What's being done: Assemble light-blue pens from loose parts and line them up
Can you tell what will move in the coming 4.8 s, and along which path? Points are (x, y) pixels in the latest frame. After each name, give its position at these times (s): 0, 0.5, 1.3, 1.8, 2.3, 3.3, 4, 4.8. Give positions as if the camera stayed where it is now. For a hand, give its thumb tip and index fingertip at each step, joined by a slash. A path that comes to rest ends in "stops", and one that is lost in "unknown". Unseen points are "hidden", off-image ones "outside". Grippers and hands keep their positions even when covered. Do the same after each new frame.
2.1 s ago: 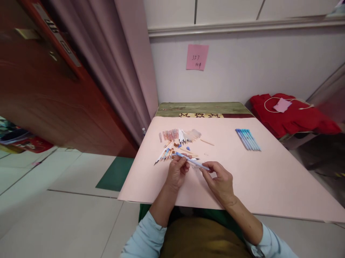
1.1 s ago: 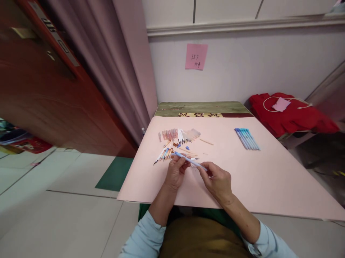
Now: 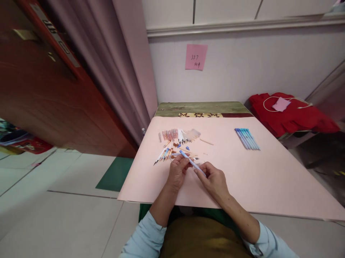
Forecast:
light-blue pen: (192, 163) (192, 165) (193, 166) (196, 168) (209, 178) (228, 161) (224, 156) (203, 146)
left hand: (189, 159)/(189, 155) (190, 161)/(192, 161) (192, 163)/(194, 165) (197, 165)/(197, 166) (209, 172)/(207, 175) (187, 146)/(186, 147) (195, 139)/(195, 140) (196, 135)/(193, 137)
right hand: (196, 170)/(201, 174) (199, 166)/(194, 178) (196, 171)/(195, 178) (198, 173)/(199, 178) (209, 181)/(206, 182) (227, 169)/(224, 172) (224, 163)/(221, 168) (205, 154)/(206, 162)

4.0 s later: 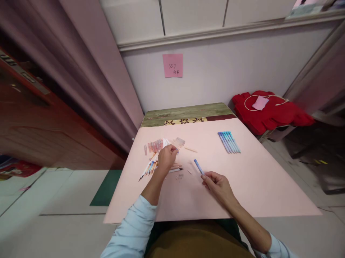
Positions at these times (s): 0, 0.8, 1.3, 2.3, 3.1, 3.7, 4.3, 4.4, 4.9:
light-blue pen: (201, 171) (181, 166) (173, 168) (224, 142) (218, 138) (218, 137) (222, 144) stops
small blue pen end cap: (177, 150) (172, 153) (166, 156) hidden hidden hidden hidden hidden hidden
left hand: (178, 151)/(178, 152) (173, 152)/(172, 152) (168, 155)/(165, 155) (129, 172)/(122, 169) (131, 174)/(126, 172) (132, 174)/(127, 171) (132, 175)/(128, 173) (131, 175)/(128, 173) (152, 173)/(154, 169)
right hand: (203, 176)/(202, 181) (183, 171)/(186, 177) (174, 175)/(177, 179) (228, 147)/(231, 148) (219, 143)/(221, 144) (220, 142)/(222, 143) (194, 150)/(196, 153) (194, 151)/(196, 153) (193, 153)/(195, 155)

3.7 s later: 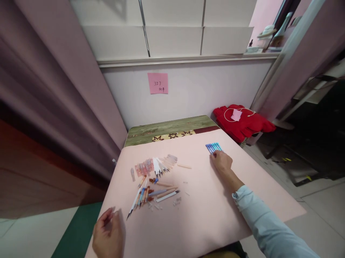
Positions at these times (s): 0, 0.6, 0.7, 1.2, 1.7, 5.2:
light-blue pen: (210, 150) (215, 157) stops
light-blue pen barrel: (162, 191) (162, 191) (162, 191) (162, 191) (162, 191) (183, 177)
left hand: (118, 212)/(110, 210) (118, 215)/(113, 213) (118, 215)/(113, 213) (146, 206)/(148, 200) (156, 197)/(161, 194) unknown
right hand: (213, 155)/(214, 156) (190, 168)/(192, 170) (190, 169)/(191, 171) (190, 172)/(191, 173) (190, 171)/(190, 173) (187, 179)/(188, 177)

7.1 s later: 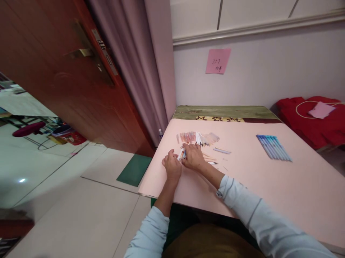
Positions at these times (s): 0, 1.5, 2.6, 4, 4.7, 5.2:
short blue pen top section: (183, 153) (203, 167) (174, 145) (188, 153) (187, 152) (180, 149)
left hand: (174, 158)/(175, 150) (206, 167)/(205, 168) (176, 146)/(177, 145) (190, 155)/(190, 152) (188, 152)/(188, 151) (181, 150)/(182, 148)
right hand: (184, 158)/(184, 146) (215, 174)/(212, 157) (235, 166)/(233, 169) (200, 157)/(200, 158) (198, 148)/(202, 152) (226, 159)/(225, 161)

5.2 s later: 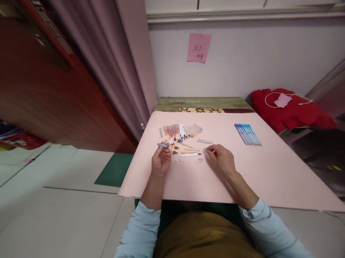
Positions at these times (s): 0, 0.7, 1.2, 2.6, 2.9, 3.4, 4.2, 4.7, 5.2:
short blue pen top section: (162, 145) (164, 144) (164, 144) (173, 149) (175, 149) (169, 147) (165, 145) stops
left hand: (163, 145)/(164, 144) (164, 145)/(166, 143) (165, 145)/(166, 143) (174, 150)/(175, 148) (177, 151)/(179, 150) (169, 147)/(171, 146) (165, 145)/(167, 145) stops
right hand: (208, 150)/(208, 152) (204, 160)/(202, 160) (214, 154)/(211, 155) (185, 153)/(186, 155) (184, 153)/(185, 156) (186, 142)/(189, 149) (207, 143)/(207, 143) (207, 144)/(205, 144) (194, 155)/(193, 157)

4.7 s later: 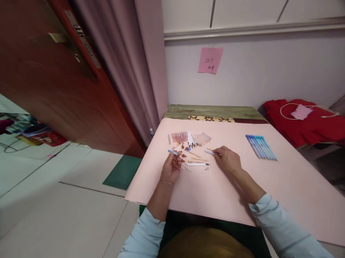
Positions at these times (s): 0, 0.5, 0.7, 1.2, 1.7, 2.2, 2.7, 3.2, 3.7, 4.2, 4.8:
light-blue pen barrel: (211, 153) (214, 153) (214, 153) (214, 153) (213, 152) (212, 152) (209, 162) (205, 162) (200, 165) stops
short blue pen top section: (174, 152) (174, 152) (174, 152) (176, 152) (176, 153) (174, 152) (174, 153) (175, 154) (178, 154) (180, 154) (182, 154)
white pen refill: (198, 164) (194, 164) (195, 163) (198, 155) (195, 155) (190, 157) (190, 157) (190, 157) (189, 161) (190, 159) hidden
left hand: (173, 152)/(175, 152) (174, 152)/(176, 152) (174, 152)/(177, 152) (176, 153)/(179, 152) (176, 154)/(178, 151) (172, 153)/(175, 151) (172, 153)/(174, 151) (173, 153)/(175, 152) (176, 154)/(179, 153) (181, 154)/(182, 154) (185, 154)/(186, 155)
right hand: (216, 154)/(214, 153) (202, 164)/(201, 167) (201, 164)/(201, 166) (203, 159)/(203, 159) (206, 154)/(205, 154) (216, 154)/(215, 154) (212, 165)/(210, 163) (208, 165)/(207, 163) (204, 169)/(203, 167) stops

